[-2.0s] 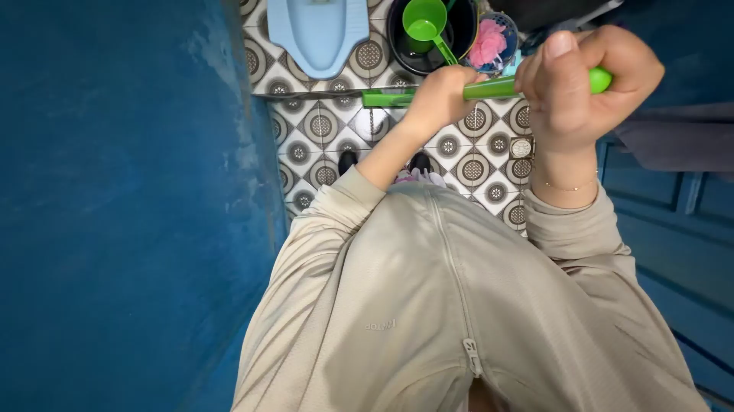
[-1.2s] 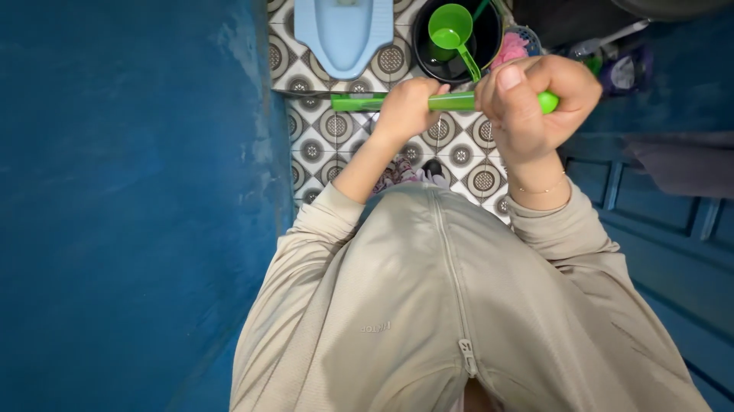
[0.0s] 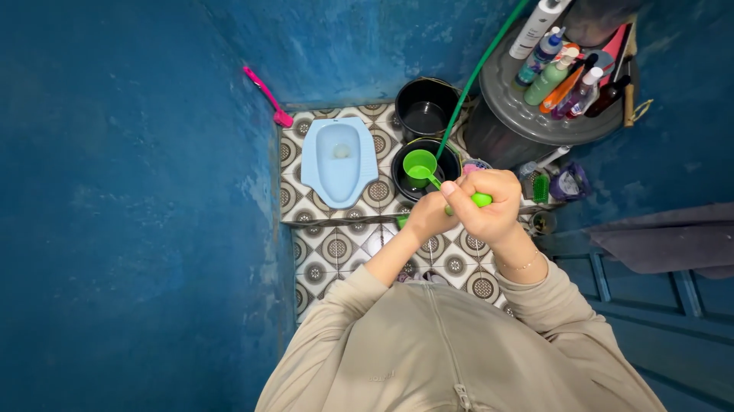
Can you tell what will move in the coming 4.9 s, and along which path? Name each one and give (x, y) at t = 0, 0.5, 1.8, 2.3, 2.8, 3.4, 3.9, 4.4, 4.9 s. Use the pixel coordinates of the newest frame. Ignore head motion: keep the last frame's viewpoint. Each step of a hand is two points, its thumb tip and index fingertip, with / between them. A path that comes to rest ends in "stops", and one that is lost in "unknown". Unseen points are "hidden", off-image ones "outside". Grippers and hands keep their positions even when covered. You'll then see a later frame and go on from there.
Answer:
green long-handled scrub brush: (447, 211) (427, 216) (441, 209) (446, 219) (432, 218) (437, 208) (413, 221) (424, 216) (409, 221)
left hand: (465, 213)/(457, 212) (440, 215)/(431, 216) (454, 208)/(444, 212) (458, 226)/(448, 224) (444, 222)/(439, 218) (450, 205)/(440, 211) (429, 221)/(422, 223) (438, 211)/(429, 218) (420, 223)/(418, 221)
right hand: (441, 180)/(466, 213) (435, 178)/(456, 214) (455, 175)/(472, 210) (465, 188)/(488, 231) (440, 190)/(451, 215) (455, 174)/(471, 210) (413, 200)/(427, 221) (436, 186)/(456, 224) (411, 198)/(423, 221)

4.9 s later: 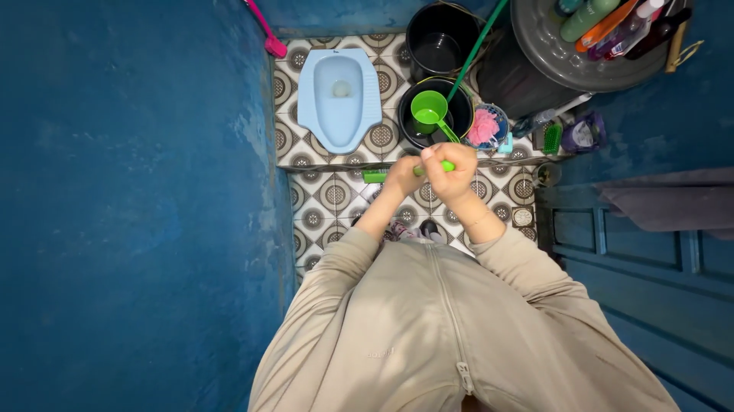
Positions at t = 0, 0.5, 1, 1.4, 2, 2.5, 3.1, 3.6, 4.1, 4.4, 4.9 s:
green long-handled scrub brush: (416, 172) (429, 165) (407, 174) (415, 165) (396, 173) (412, 166) (414, 172) (428, 163) (456, 156) (451, 165) (497, 170)
left hand: (425, 174)/(424, 173) (442, 161)/(435, 166) (420, 174)/(421, 177) (424, 169)/(423, 169) (408, 179)/(409, 180) (430, 164)/(420, 176) (422, 180)/(422, 182) (439, 167)/(432, 176) (469, 158)/(458, 167) (458, 174)/(452, 173) (504, 166)/(489, 176)
right hand: (423, 147)/(434, 173) (445, 139)/(462, 175) (407, 154)/(419, 178) (422, 132)/(438, 173) (394, 152)/(409, 179) (427, 136)/(445, 179) (417, 147)/(428, 176) (446, 145)/(454, 166) (495, 133)/(504, 173) (465, 139)/(472, 171) (575, 158)/(579, 188)

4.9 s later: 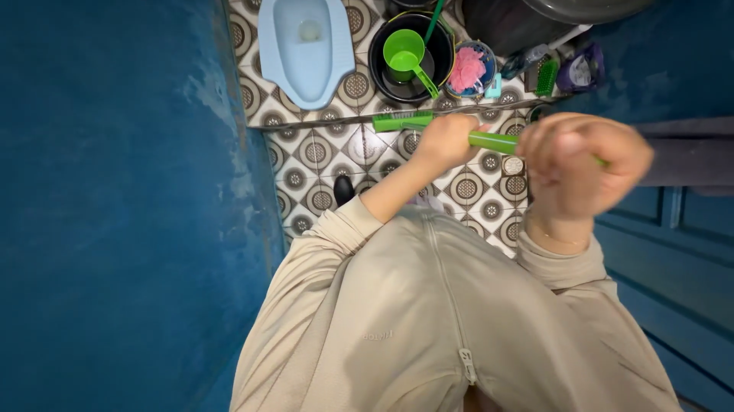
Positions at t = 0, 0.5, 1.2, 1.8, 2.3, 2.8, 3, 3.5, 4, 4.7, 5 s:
green long-handled scrub brush: (475, 138) (450, 151) (430, 145) (349, 134) (333, 138) (401, 137) (406, 135) (333, 142) (353, 136) (404, 136) (361, 143)
left hand: (485, 127)/(469, 138) (460, 145)/(450, 155) (442, 144)/(442, 140) (361, 136)/(360, 132) (346, 133)/(345, 137) (425, 139)/(422, 137) (427, 131)/(423, 133) (352, 140)/(348, 142) (369, 131)/(365, 137) (400, 143)/(395, 139) (375, 146)/(366, 142)
right hand: (564, 137)/(565, 173) (471, 153)/(477, 173) (436, 132)/(455, 166) (360, 108)/(379, 141) (346, 104)/(361, 143) (384, 112)/(408, 147) (389, 113)/(414, 148) (327, 121)/(355, 155) (350, 113)/(377, 151) (394, 119)/(415, 151) (358, 124)/(383, 155)

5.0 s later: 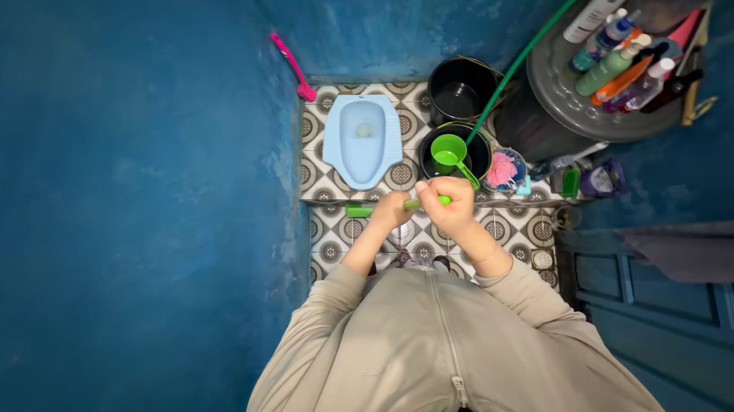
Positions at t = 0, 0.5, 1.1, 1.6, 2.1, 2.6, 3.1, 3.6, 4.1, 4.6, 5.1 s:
green long-handled scrub brush: (408, 205) (407, 203) (456, 206) (401, 206) (422, 203) (459, 201) (406, 200) (429, 199) (454, 206) (402, 208) (454, 207)
left hand: (415, 213)/(407, 209) (412, 211)/(406, 209) (453, 213)/(449, 211) (407, 214)/(399, 211) (429, 206)/(420, 210) (460, 208)/(455, 207) (412, 199)/(402, 205) (437, 195)/(426, 202) (468, 207)/(464, 207) (408, 204)/(396, 213) (457, 212)/(456, 212)
right hand: (418, 182)/(436, 209) (426, 178)/(441, 209) (459, 182)/(477, 211) (412, 187)/(431, 214) (440, 178)/(459, 211) (461, 176)/(481, 207) (427, 175)/(447, 210) (452, 166)/(466, 209) (458, 180)/(481, 215) (422, 195)/(445, 216) (472, 187)/(490, 212)

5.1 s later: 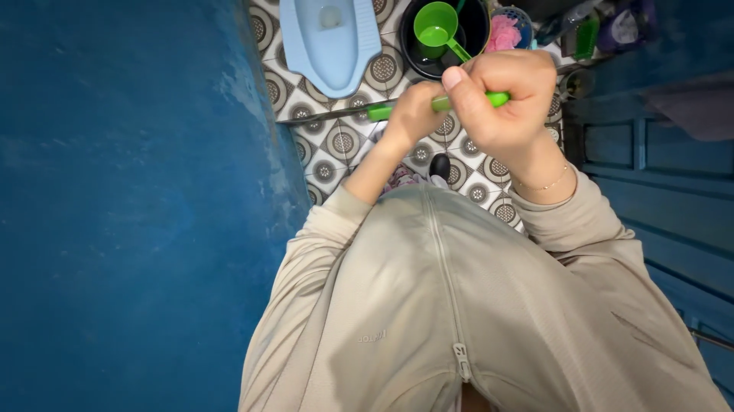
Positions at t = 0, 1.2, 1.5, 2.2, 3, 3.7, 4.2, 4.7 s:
green long-handled scrub brush: (437, 104) (400, 107) (450, 96) (445, 100) (442, 105) (461, 98) (427, 111) (441, 108)
left hand: (444, 105)/(443, 106) (407, 96)/(396, 107) (461, 89)/(448, 98) (459, 101)/(457, 103) (459, 100)/(451, 102) (471, 94)/(458, 100) (439, 112)/(436, 110) (453, 99)/(440, 108)
right hand: (453, 77)/(479, 109) (433, 72)/(464, 113) (483, 53)/(511, 97) (458, 75)/(482, 109) (452, 77)/(477, 112) (489, 70)/(520, 107) (431, 97)/(452, 118) (465, 87)/(499, 124)

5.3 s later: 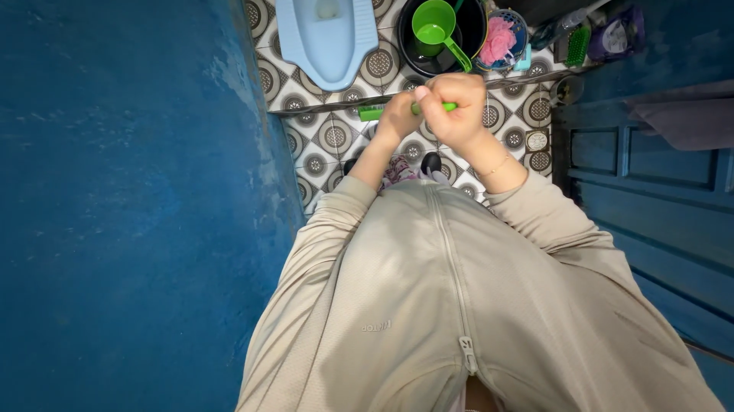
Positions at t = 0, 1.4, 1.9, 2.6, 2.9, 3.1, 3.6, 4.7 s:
green long-handled scrub brush: (414, 109) (416, 106) (406, 118) (417, 117) (400, 120) (388, 125) (406, 125) (403, 123)
left hand: (426, 107)/(421, 109) (427, 99)/(420, 104) (418, 112)/(413, 114) (426, 112)/(423, 111) (419, 115)/(414, 112) (419, 113)/(415, 111) (418, 118)/(415, 116) (414, 121)/(410, 118)
right hand: (420, 92)/(439, 114) (429, 73)/(467, 126) (411, 96)/(436, 131) (426, 90)/(462, 142) (396, 97)/(422, 135) (387, 103)/(407, 133) (409, 105)/(450, 160) (409, 103)/(451, 154)

